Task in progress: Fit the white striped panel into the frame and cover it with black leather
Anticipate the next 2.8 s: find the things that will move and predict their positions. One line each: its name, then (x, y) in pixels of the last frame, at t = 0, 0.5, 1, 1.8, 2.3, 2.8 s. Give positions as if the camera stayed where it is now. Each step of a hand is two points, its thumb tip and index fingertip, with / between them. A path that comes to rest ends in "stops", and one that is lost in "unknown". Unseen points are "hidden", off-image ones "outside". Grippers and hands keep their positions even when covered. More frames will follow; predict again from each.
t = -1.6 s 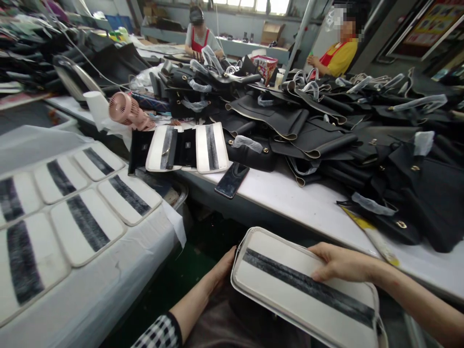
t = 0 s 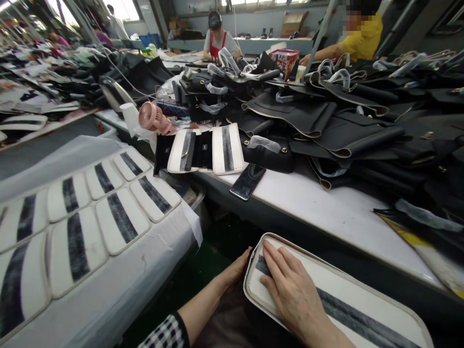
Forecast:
white panel with black stripe: (330, 304) (336, 306) (341, 309) (345, 315) (351, 320) (353, 322)
black leather bag body: (272, 331) (292, 340) (296, 339) outside outside outside
left hand: (254, 249)/(265, 250) (250, 249)/(259, 250) (258, 252)/(260, 248) (254, 256)/(250, 264) (265, 256)/(253, 261) (269, 261)/(253, 258)
right hand: (267, 274)/(265, 248) (267, 276)/(267, 255) (265, 276)/(266, 255) (265, 278)/(267, 253) (267, 279)/(269, 257) (266, 279)/(269, 258)

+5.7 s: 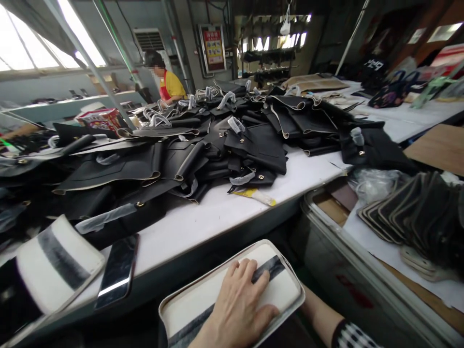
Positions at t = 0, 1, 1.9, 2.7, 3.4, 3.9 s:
white panel with black stripe: (231, 302) (227, 297) (223, 304) (224, 301) (222, 297) (222, 296)
black leather bag body: (276, 333) (283, 332) (270, 347) (271, 341) (276, 338) (276, 336)
left hand: (282, 311)/(273, 281) (292, 304)/(284, 269) (294, 315)/(289, 270) (287, 293)/(286, 275) (284, 297)/(282, 273) (282, 297)/(288, 262)

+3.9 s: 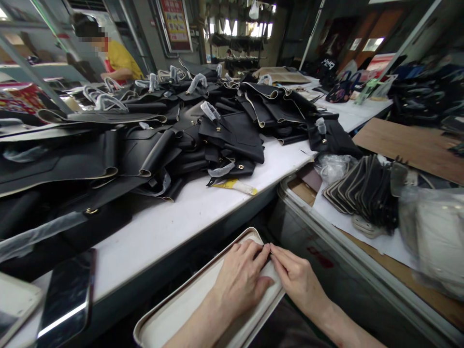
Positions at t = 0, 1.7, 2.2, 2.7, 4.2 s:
white panel with black stripe: (210, 298) (231, 281) (227, 284) (221, 292) (222, 301)
black leather bag body: (268, 321) (274, 252) (274, 250) (273, 248) outside
left hand: (271, 281)/(274, 248) (272, 275)/(272, 248) (278, 272)/(272, 247) (279, 277)/(274, 251) (204, 318)/(210, 294)

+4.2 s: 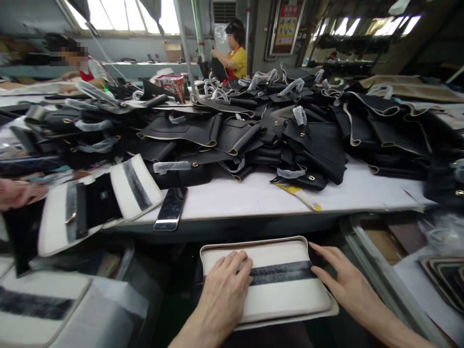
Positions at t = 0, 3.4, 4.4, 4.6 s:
black leather bag body: (265, 331) (263, 241) (248, 245) (244, 245)
left hand: (247, 277)/(255, 264) (281, 259)/(287, 244) (231, 252)/(235, 248) (227, 252)/(231, 246)

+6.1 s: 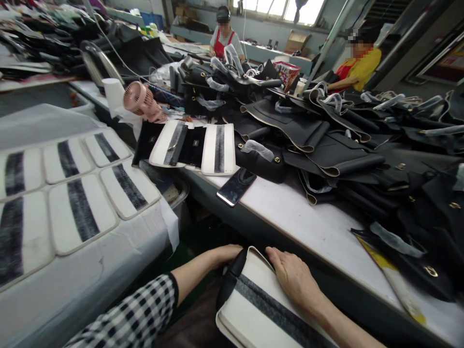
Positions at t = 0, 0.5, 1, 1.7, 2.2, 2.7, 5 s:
white panel with black stripe: (279, 317) (271, 307) (270, 308) (266, 311) (264, 305) (293, 322) (309, 339)
black leather bag body: (231, 277) (232, 278) (231, 277) (227, 290) (229, 280) (234, 277) outside
left hand: (255, 246)/(254, 256) (252, 248)/(250, 255) (248, 227)/(250, 240) (255, 262)/(260, 255) (256, 248)/(257, 254) (262, 238)/(260, 244) outside
right hand: (269, 250)/(266, 264) (267, 250)/(262, 266) (264, 252)/(255, 254) (258, 251)/(251, 265) (256, 252)/(245, 257) (270, 261)/(258, 249) unknown

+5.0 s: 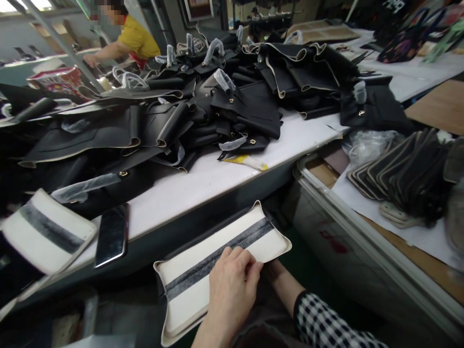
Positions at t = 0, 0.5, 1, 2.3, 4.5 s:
black leather bag body: (236, 300) (265, 274) (269, 275) (238, 318) (232, 292)
left hand: (256, 262)/(255, 274) (256, 262)/(254, 273) (255, 262)/(255, 273) (225, 300)/(226, 304) unknown

